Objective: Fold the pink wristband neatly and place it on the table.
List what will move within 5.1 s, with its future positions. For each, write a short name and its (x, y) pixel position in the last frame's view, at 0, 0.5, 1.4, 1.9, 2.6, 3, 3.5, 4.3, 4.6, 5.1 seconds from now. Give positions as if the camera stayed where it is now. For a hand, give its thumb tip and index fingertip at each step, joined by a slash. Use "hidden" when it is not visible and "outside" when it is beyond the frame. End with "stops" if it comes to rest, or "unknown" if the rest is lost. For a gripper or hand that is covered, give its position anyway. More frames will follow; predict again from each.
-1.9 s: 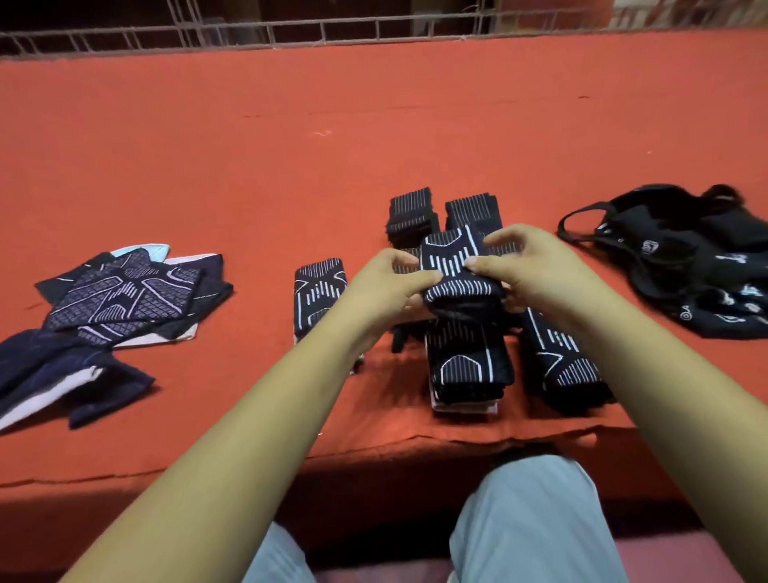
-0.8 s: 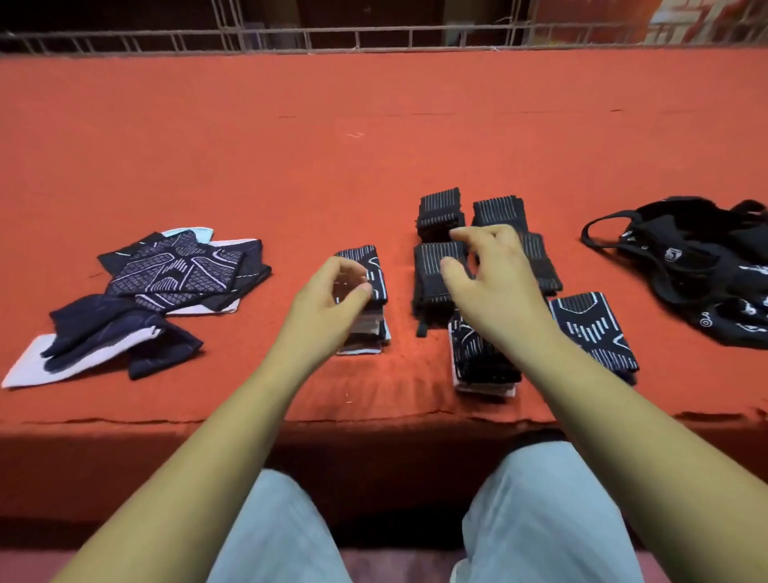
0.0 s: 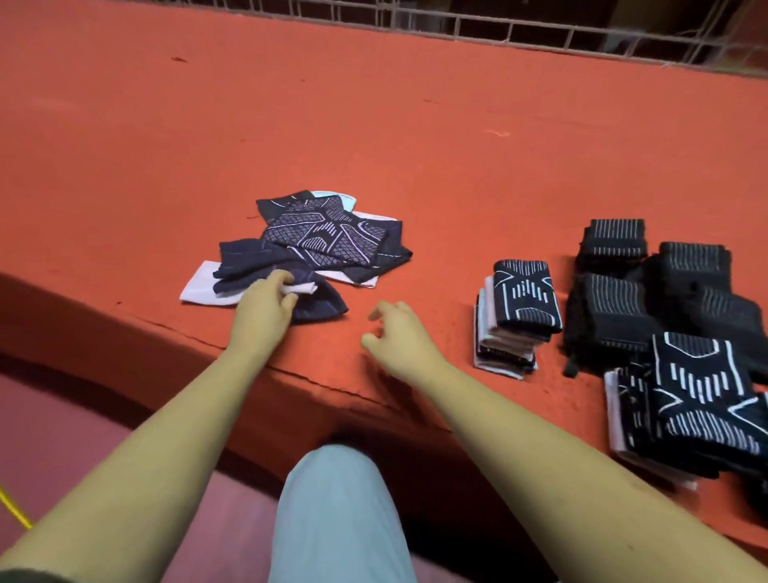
pink wristband: (228, 292) (396, 283) (405, 282) (377, 359) (400, 319) (412, 345) (405, 360) (401, 355) (401, 357) (407, 371)
left hand: (294, 297)/(290, 280) (389, 265)/(394, 267) (366, 280)/(372, 278) (332, 329)/(323, 312) (366, 266)/(364, 260) (388, 352)/(387, 337) (366, 375)/(377, 391) (376, 370)/(374, 361) (385, 408)/(375, 359) (373, 380)/(370, 384)
right hand: (369, 340)/(371, 324) (393, 280)/(390, 266) (432, 265)/(428, 265) (423, 400)/(401, 382) (429, 379)/(412, 357) (422, 390)/(415, 385) (420, 378)/(421, 375) (414, 370)/(422, 368) (411, 412)/(418, 386) (434, 395)/(429, 390)

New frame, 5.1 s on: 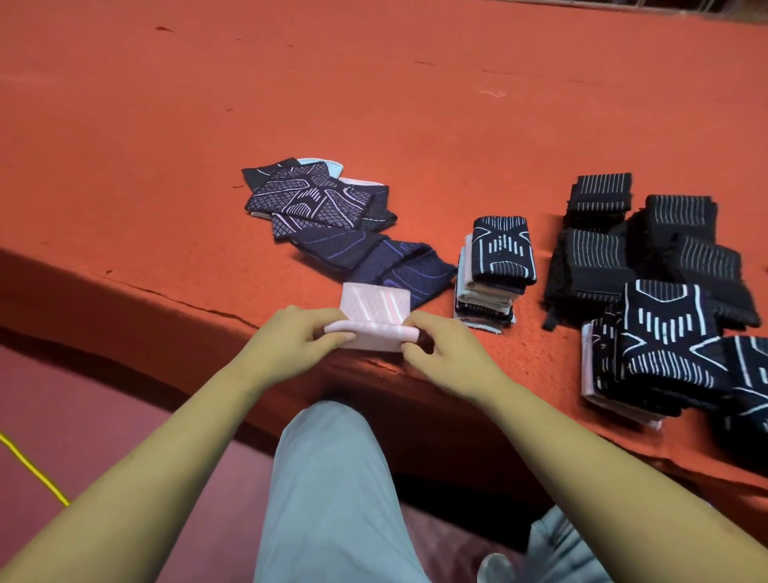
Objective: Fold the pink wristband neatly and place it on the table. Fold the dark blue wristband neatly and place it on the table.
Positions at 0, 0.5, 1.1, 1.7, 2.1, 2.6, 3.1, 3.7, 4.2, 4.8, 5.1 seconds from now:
pink wristband: (373, 319) (375, 336) (386, 336) (505, 216) (516, 229) (519, 234) (509, 236) stops
dark blue wristband: (410, 269) (410, 269) (410, 269) (410, 269) (410, 269) (410, 269) (410, 269) (404, 260) (377, 262) (380, 278) (382, 277)
dark blue wristband: (334, 248) (334, 248) (334, 248) (334, 248) (334, 248) (334, 248) (334, 248) (334, 248) (343, 199) (355, 229) (355, 229)
left hand: (349, 333)/(348, 339) (352, 323)/(340, 324) (369, 308)/(355, 306) (467, 224)/(450, 207) (487, 234)/(476, 228) (487, 229)/(481, 234) (417, 246)/(418, 246) (348, 282)/(352, 269) (362, 251)/(348, 207) (360, 337)/(366, 320) (357, 316)/(365, 309)
right hand: (409, 348)/(406, 343) (405, 329)/(411, 329) (415, 339)/(421, 331) (503, 235)/(501, 251) (536, 239)/(539, 242) (543, 246)/(546, 248) (484, 234)/(480, 219) (410, 313)/(414, 307) (359, 332)/(365, 313) (391, 348)/(394, 320) (397, 339)/(394, 326)

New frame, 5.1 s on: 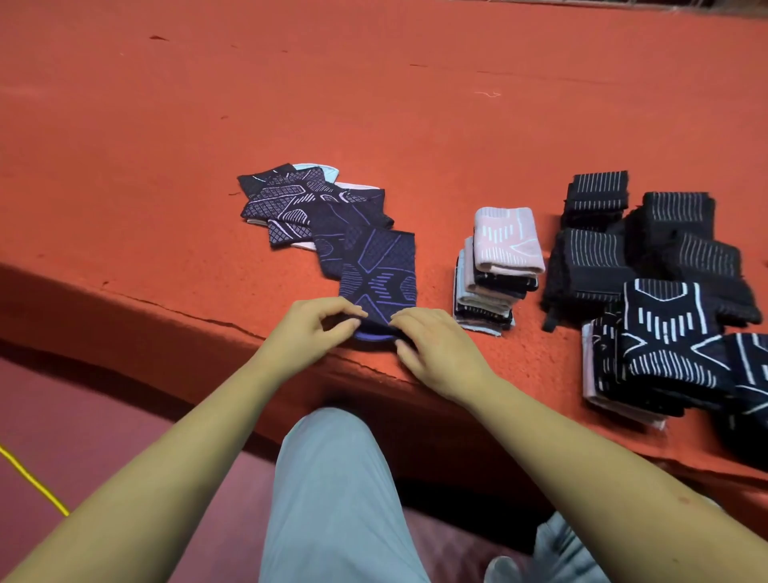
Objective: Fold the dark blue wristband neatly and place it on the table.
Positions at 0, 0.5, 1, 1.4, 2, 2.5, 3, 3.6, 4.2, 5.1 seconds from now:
dark blue wristband: (379, 284) (387, 309) (388, 311) (390, 309) (388, 309) (390, 312) (397, 329) (405, 327) (509, 359) outside
left hand: (356, 323)/(364, 315) (359, 333)/(350, 346) (356, 314)/(342, 328) (352, 313)/(350, 305) (370, 353)/(366, 306) (364, 334)/(368, 321) (369, 308)/(351, 324) (392, 294)/(373, 297) (484, 322)/(473, 321) (751, 313)/(707, 284)
right hand: (396, 344)/(393, 331) (412, 325)/(409, 330) (416, 314)/(418, 317) (411, 309)/(428, 306) (423, 362)/(407, 325) (420, 338)/(412, 328) (425, 323)/(440, 316) (428, 328)/(447, 331) (512, 362)/(521, 382) outside

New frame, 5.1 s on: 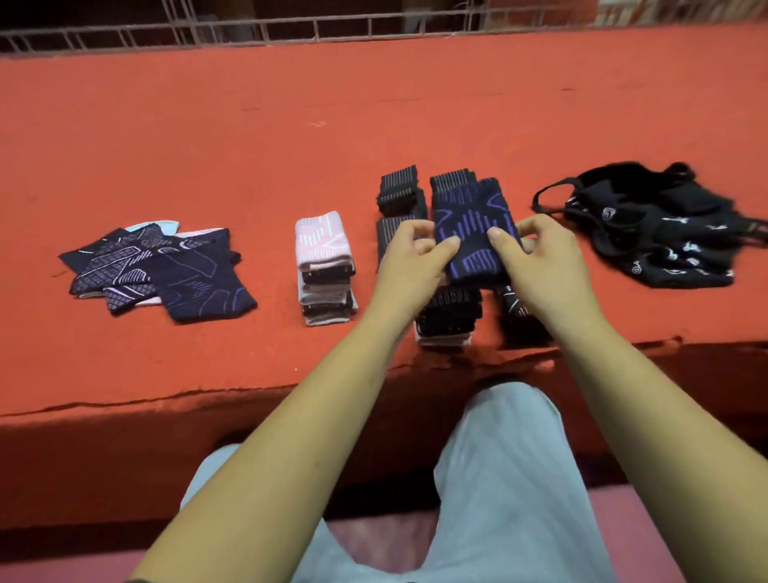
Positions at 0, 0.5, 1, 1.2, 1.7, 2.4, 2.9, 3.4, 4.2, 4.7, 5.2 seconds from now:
dark blue wristband: (474, 232) (542, 276) (533, 276) (534, 274) (527, 288) stops
dark blue wristband: (202, 281) (202, 281) (202, 281) (202, 281) (202, 281) (202, 281) (201, 282) (185, 293) (191, 310) (195, 321) (199, 323)
left hand: (459, 241)/(438, 230) (533, 297)/(519, 272) (534, 290)/(512, 269) (536, 293)/(513, 267) (516, 307)/(503, 284) (174, 305)/(172, 302) (188, 306)/(183, 311) (171, 305)/(153, 291) (161, 321)/(173, 321) (164, 328)/(145, 319) (168, 340)/(174, 332)
right hand: (492, 228)/(505, 240) (565, 277)/(574, 277) (558, 283)/(567, 286) (554, 278)/(560, 284) (559, 241)/(556, 231) (230, 284)/(233, 273) (238, 319)/(233, 294) (225, 322)/(222, 313) (218, 315)/(210, 309) (223, 313)/(226, 303) (231, 322)/(224, 318)

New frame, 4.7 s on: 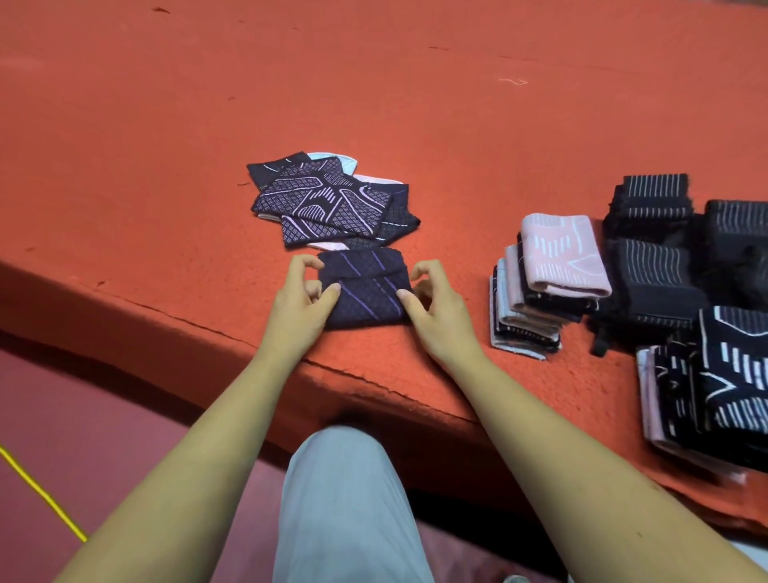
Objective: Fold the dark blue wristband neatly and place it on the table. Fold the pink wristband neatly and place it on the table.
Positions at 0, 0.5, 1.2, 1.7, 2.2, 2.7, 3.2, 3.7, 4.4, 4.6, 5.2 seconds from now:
dark blue wristband: (364, 288) (365, 290) (364, 306) (366, 325) (370, 323) (465, 310) outside outside outside stops
left hand: (336, 288)/(323, 273) (334, 300)/(342, 294) (324, 334)/(341, 319) (330, 313)/(324, 324) (351, 306)/(331, 316) (494, 282)/(479, 255) outside outside outside (554, 220)/(574, 220) (336, 279)/(326, 258)
right hand: (401, 295)/(408, 285) (402, 305)/(393, 296) (402, 334)/(392, 326) (408, 316)/(418, 328) (406, 326)/(418, 325) (494, 312)/(495, 327) outside outside outside outside (412, 279)/(415, 270)

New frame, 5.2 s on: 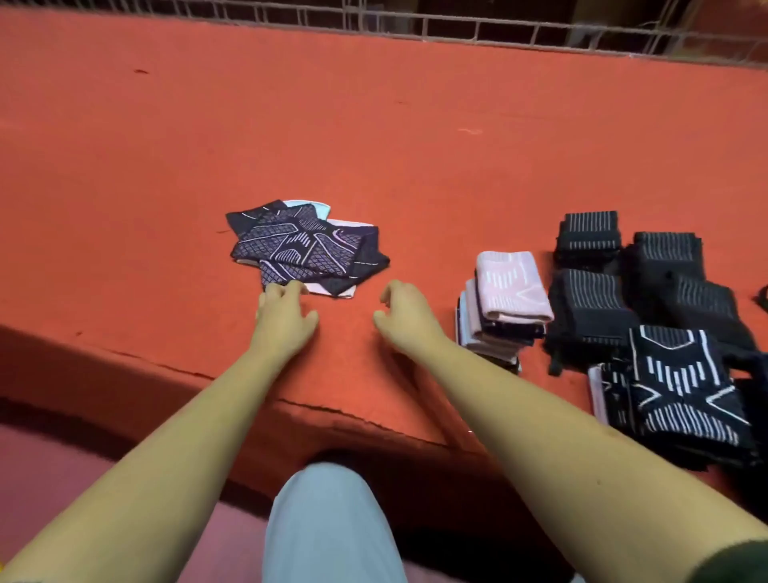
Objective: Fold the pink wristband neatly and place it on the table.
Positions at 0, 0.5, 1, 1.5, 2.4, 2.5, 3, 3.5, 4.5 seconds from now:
pink wristband: (326, 290) (326, 290) (333, 309) (349, 352) (356, 390) (355, 394) (356, 400) (370, 371) (405, 386)
black wristband with pale blue pattern: (358, 274) (358, 274) (374, 285) (378, 325) (384, 343) (398, 349) (396, 357) (374, 302) (326, 299)
dark blue wristband: (368, 242) (368, 242) (368, 242) (395, 292) (407, 302) (406, 309) stops
black wristband with pink pattern: (298, 245) (298, 245) (304, 262) (308, 281) (321, 283) stops
left hand: (312, 317)/(302, 298) (313, 309)/(307, 292) (317, 296)/(318, 275) (282, 298)/(286, 297) (332, 332)/(347, 303) (364, 360)/(376, 335) (385, 392)/(393, 353) (333, 282)/(330, 293) (379, 426)/(394, 378)
right hand: (382, 314)/(385, 306) (337, 293)/(342, 282) (349, 308)/(351, 312) (390, 360)/(388, 361) (395, 393)/(398, 384) (392, 403)/(397, 385) (399, 398)/(421, 381) (390, 409)/(396, 369) (405, 450)/(418, 408)

